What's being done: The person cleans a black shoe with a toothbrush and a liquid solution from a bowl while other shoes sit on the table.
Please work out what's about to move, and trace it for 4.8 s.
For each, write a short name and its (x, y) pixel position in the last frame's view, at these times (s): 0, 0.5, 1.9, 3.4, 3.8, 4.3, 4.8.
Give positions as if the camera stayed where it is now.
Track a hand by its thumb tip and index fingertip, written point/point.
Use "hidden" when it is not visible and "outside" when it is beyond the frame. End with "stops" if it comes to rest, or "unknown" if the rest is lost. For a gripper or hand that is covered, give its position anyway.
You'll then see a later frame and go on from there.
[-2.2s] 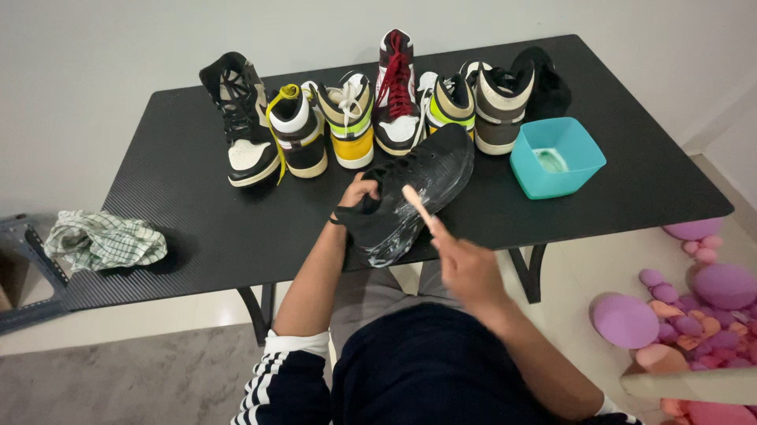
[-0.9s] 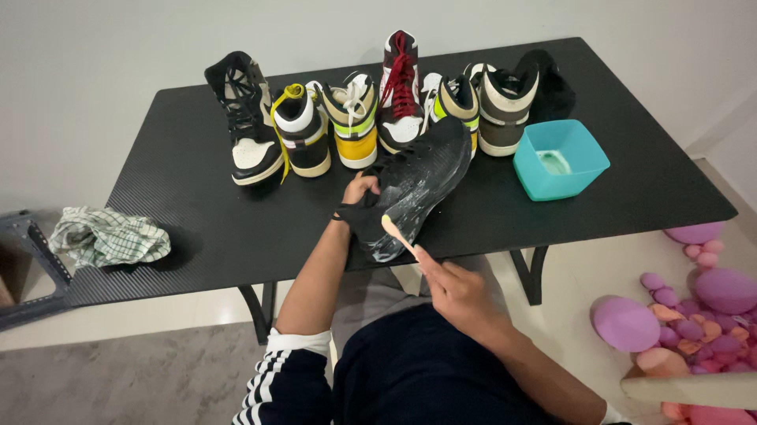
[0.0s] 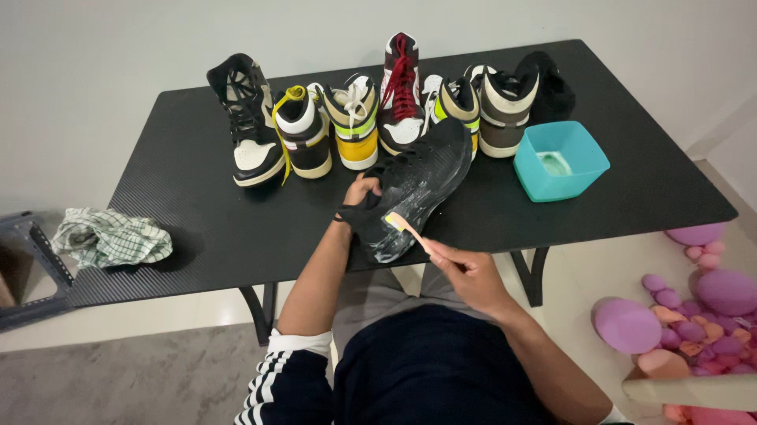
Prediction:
peach toothbrush: (415, 235) (407, 244) (452, 226) (581, 156) (575, 162) (615, 140) (605, 153)
left hand: (402, 202)/(393, 190) (402, 200)/(394, 189) (392, 199)/(388, 192) (385, 204)/(376, 196) (388, 207)/(379, 193) stops
right hand: (433, 261)/(426, 247) (434, 277)/(418, 261) (467, 261)/(462, 240) (591, 166)/(590, 168) (583, 169)/(578, 173) (633, 160)/(628, 155) (626, 171)/(616, 165)

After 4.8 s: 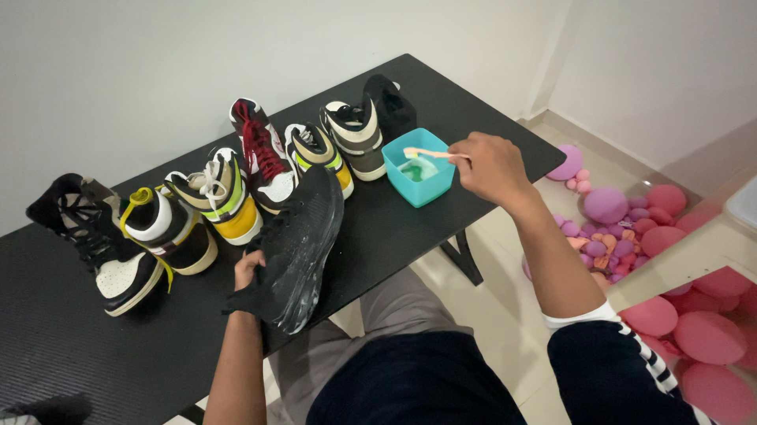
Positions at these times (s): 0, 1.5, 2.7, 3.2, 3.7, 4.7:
peach toothbrush: (439, 155) (324, 257) (313, 296) (310, 307) (296, 328) (301, 320)
left hand: (283, 269)/(270, 259) (273, 264)/(272, 264) (269, 259)/(263, 266) (274, 266)/(266, 265) (282, 265)/(275, 256) (272, 259)/(265, 264)
right hand: (459, 164)/(452, 160) (362, 279)/(352, 268) (357, 329)/(337, 302) (357, 339)/(331, 313) (343, 348)/(318, 333) (351, 349)/(323, 323)

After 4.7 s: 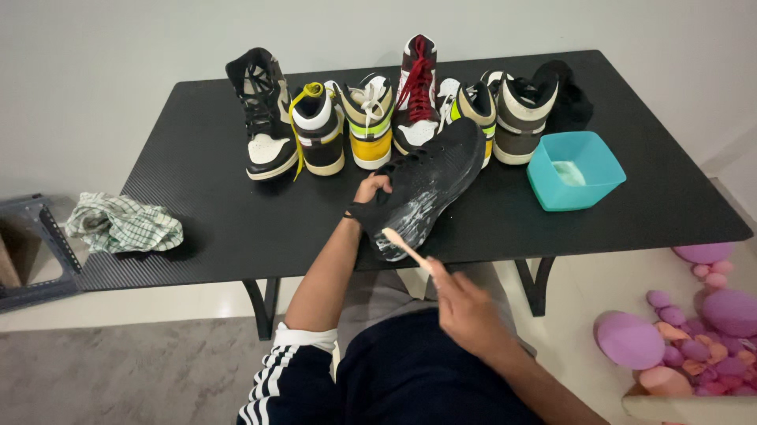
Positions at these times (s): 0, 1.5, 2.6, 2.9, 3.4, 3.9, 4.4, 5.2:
black sneaker: (421, 189) (423, 191) (422, 203) (423, 201) (423, 202) (418, 216) (419, 213) (421, 205)
peach toothbrush: (412, 253) (417, 252) (504, 195) (472, 218) (450, 224) (491, 210) (484, 221) (434, 234)
left hand: (404, 189)/(398, 191) (403, 200)/(404, 193) (410, 208)/(401, 197) (408, 199)/(399, 202) (405, 195)/(395, 204) (407, 214)/(401, 213) (408, 216)/(401, 214) (407, 205)/(404, 202)
right hand: (443, 300)/(432, 265) (449, 290)/(433, 271) (518, 238)/(513, 219) (495, 260)/(486, 242) (471, 267)/(465, 250) (512, 223)/(520, 221) (502, 232)/(516, 230) (448, 245)/(475, 240)

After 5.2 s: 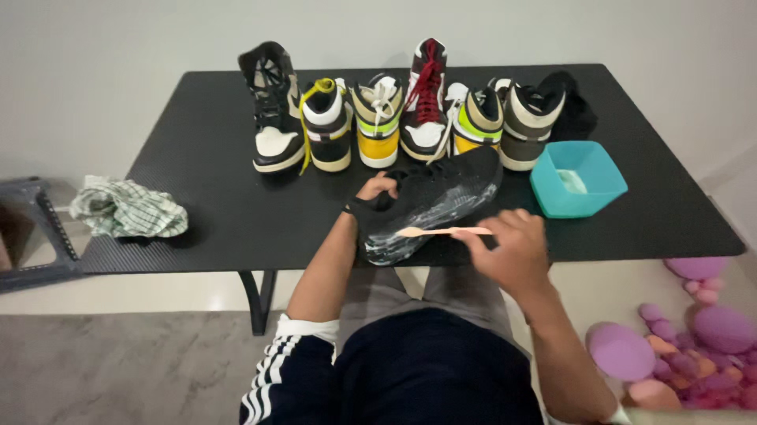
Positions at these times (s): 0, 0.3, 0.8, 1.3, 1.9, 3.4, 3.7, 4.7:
black sneaker: (428, 203) (428, 199) (428, 198) (426, 197) (428, 198) (422, 196) (422, 196) (425, 188)
peach toothbrush: (442, 231) (397, 238) (426, 232) (450, 227) (483, 220) (425, 246) (473, 226) (413, 235)
left hand: (415, 202)/(411, 199) (413, 200)/(407, 197) (416, 202)/(411, 195) (415, 200)/(408, 195) (412, 202)/(407, 196) (407, 195)/(398, 188) stops
right hand: (456, 242)/(482, 238) (407, 245)/(434, 239) (441, 239)/(461, 237) (464, 236)/(485, 234) (492, 231)/(511, 231) (436, 257)/(453, 257) (482, 236)/(496, 240) (430, 242)/(450, 248)

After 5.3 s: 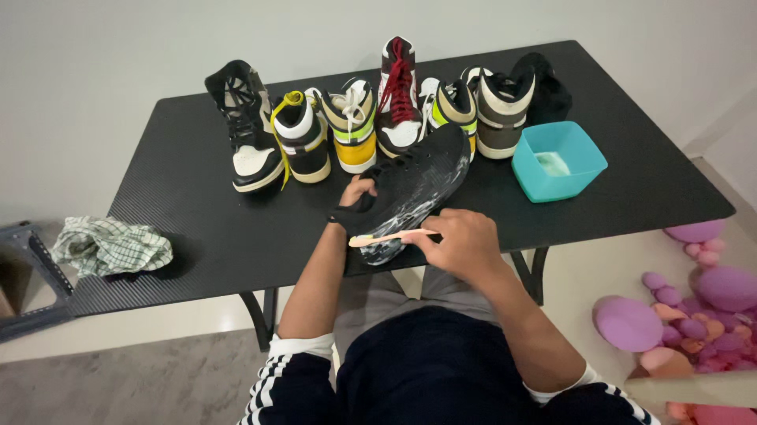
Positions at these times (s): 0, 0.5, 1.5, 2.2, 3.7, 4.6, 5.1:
peach toothbrush: (392, 237) (390, 235) (418, 226) (389, 236) (446, 212) (448, 206) (435, 216)
right hand: (410, 245)/(429, 241) (406, 243)/(430, 241) (434, 232)/(450, 228) (403, 247)/(422, 245) (462, 220)/(478, 221) (470, 236)/(482, 240) (457, 251)/(457, 242)

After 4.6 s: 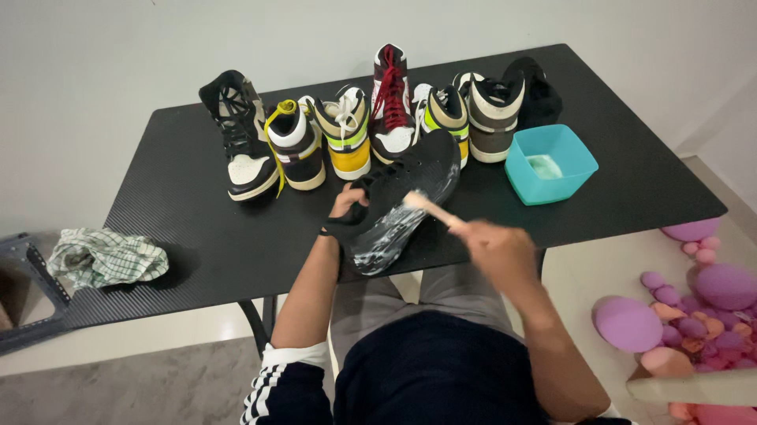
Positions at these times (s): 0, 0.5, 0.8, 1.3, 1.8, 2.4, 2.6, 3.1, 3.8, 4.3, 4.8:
black sneaker: (399, 201) (398, 201) (399, 201) (396, 195) (379, 173) (387, 184) (392, 188) (396, 202) (399, 208) stops
peach toothbrush: (438, 213) (425, 222) (401, 247) (374, 247) (404, 241) (410, 256) (412, 234) (404, 240) (410, 225) (411, 210) (399, 216)
left hand: (384, 204)/(380, 203) (389, 207)/(380, 204) (388, 209)/(381, 204) (383, 208)/(377, 199) (375, 199)/(375, 180) (382, 202)/(383, 180) (386, 199)/(388, 180) (402, 232)/(403, 214) (400, 224)/(387, 219) (390, 220)/(367, 221) (386, 212)/(377, 218)
right hand: (461, 241)/(473, 245) (447, 256)/(448, 248) (429, 272)/(429, 259) (404, 260)/(412, 257) (430, 253)/(434, 251) (436, 267)/(440, 270) (438, 246)/(443, 254) (433, 256)/(434, 261) (434, 253)/(438, 247) (432, 239)/(436, 231) (418, 245)/(429, 237)

